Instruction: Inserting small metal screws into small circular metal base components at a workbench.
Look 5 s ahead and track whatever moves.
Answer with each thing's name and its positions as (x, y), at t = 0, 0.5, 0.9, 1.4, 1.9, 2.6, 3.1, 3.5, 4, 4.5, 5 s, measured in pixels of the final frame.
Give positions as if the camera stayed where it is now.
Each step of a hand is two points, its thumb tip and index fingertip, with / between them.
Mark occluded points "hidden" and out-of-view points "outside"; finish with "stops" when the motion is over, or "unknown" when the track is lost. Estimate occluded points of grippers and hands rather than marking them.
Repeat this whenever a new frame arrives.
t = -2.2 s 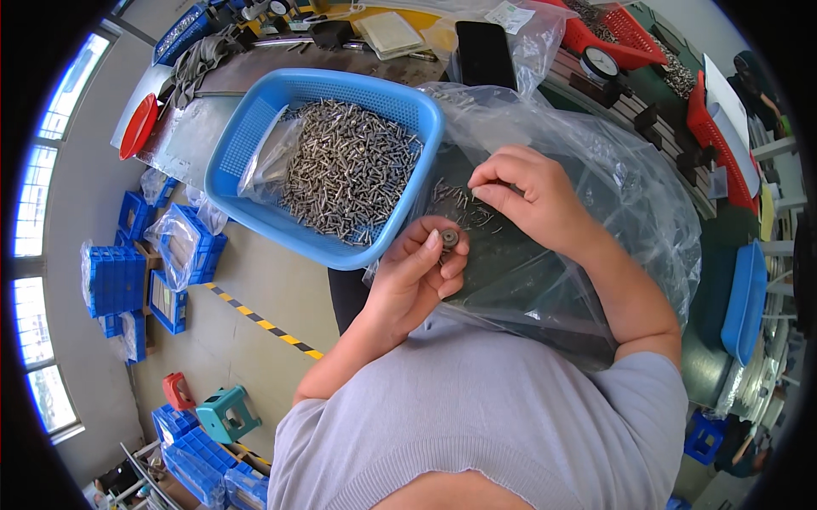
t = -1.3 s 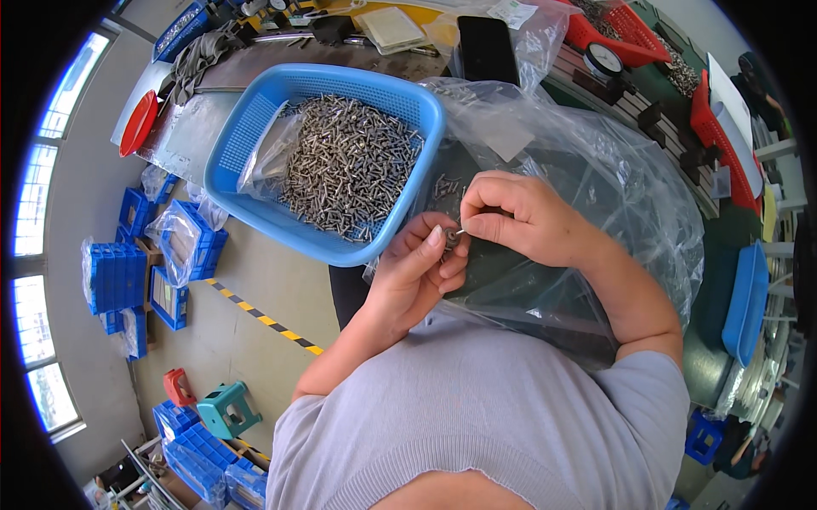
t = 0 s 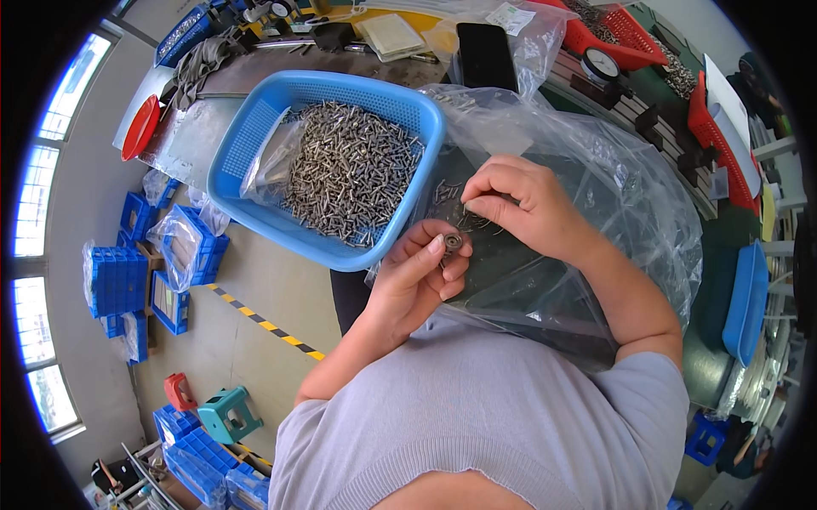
small metal screw: hidden hidden (462, 226) (456, 237) (455, 238) (453, 238) (487, 196) hidden hidden hidden hidden
small metal screw: hidden hidden hidden hidden hidden hidden hidden hidden hidden (468, 222) (454, 236)
right hand: (477, 211)/(479, 203) (478, 217)/(476, 207) (477, 227)/(476, 224) (467, 235)/(467, 233) (470, 238)/(467, 232) (469, 237)/(472, 225) (501, 196)/(492, 185) (496, 199)/(491, 188) (495, 209)/(495, 203) (485, 216)/(481, 213) (467, 228)/(466, 224)

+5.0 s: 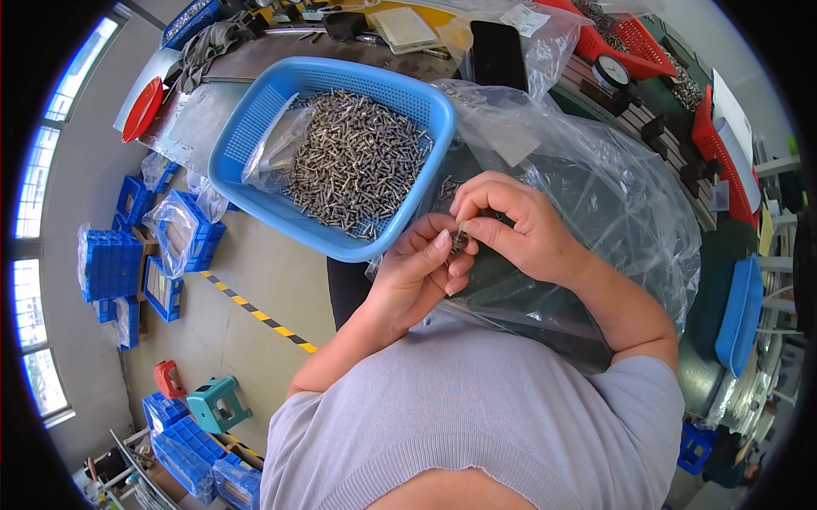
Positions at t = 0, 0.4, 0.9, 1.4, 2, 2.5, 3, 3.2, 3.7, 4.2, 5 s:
right hand: (472, 225)/(471, 221) (469, 228)/(467, 225) (469, 241)/(462, 229) (474, 235)/(475, 224) (488, 200)/(483, 190) (471, 223)/(479, 223) (468, 238)/(474, 231) (462, 245)/(466, 230) (474, 227)/(473, 216) (479, 213)/(469, 195) (499, 202)/(497, 188)

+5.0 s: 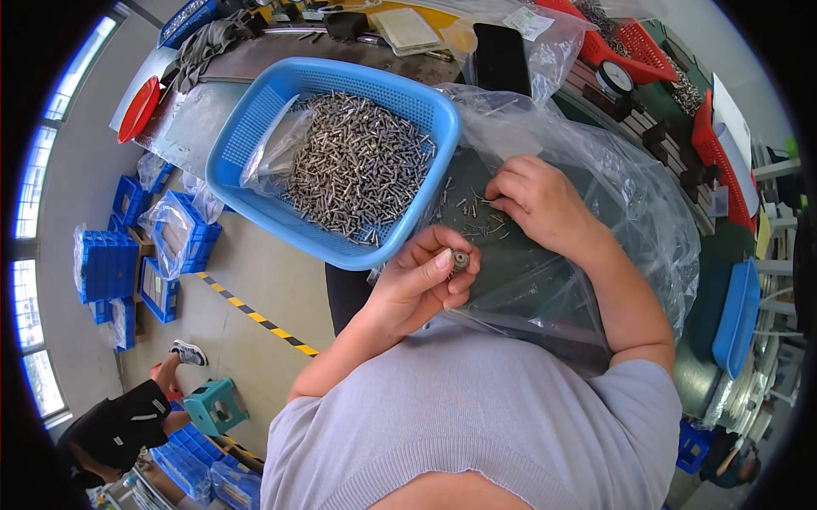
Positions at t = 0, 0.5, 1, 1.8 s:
small metal screw: (486, 201) (470, 242) (465, 246) (464, 245)
right hand: (502, 207)/(501, 193) (487, 235)/(491, 231) (480, 244)/(486, 239) (477, 251)/(480, 234)

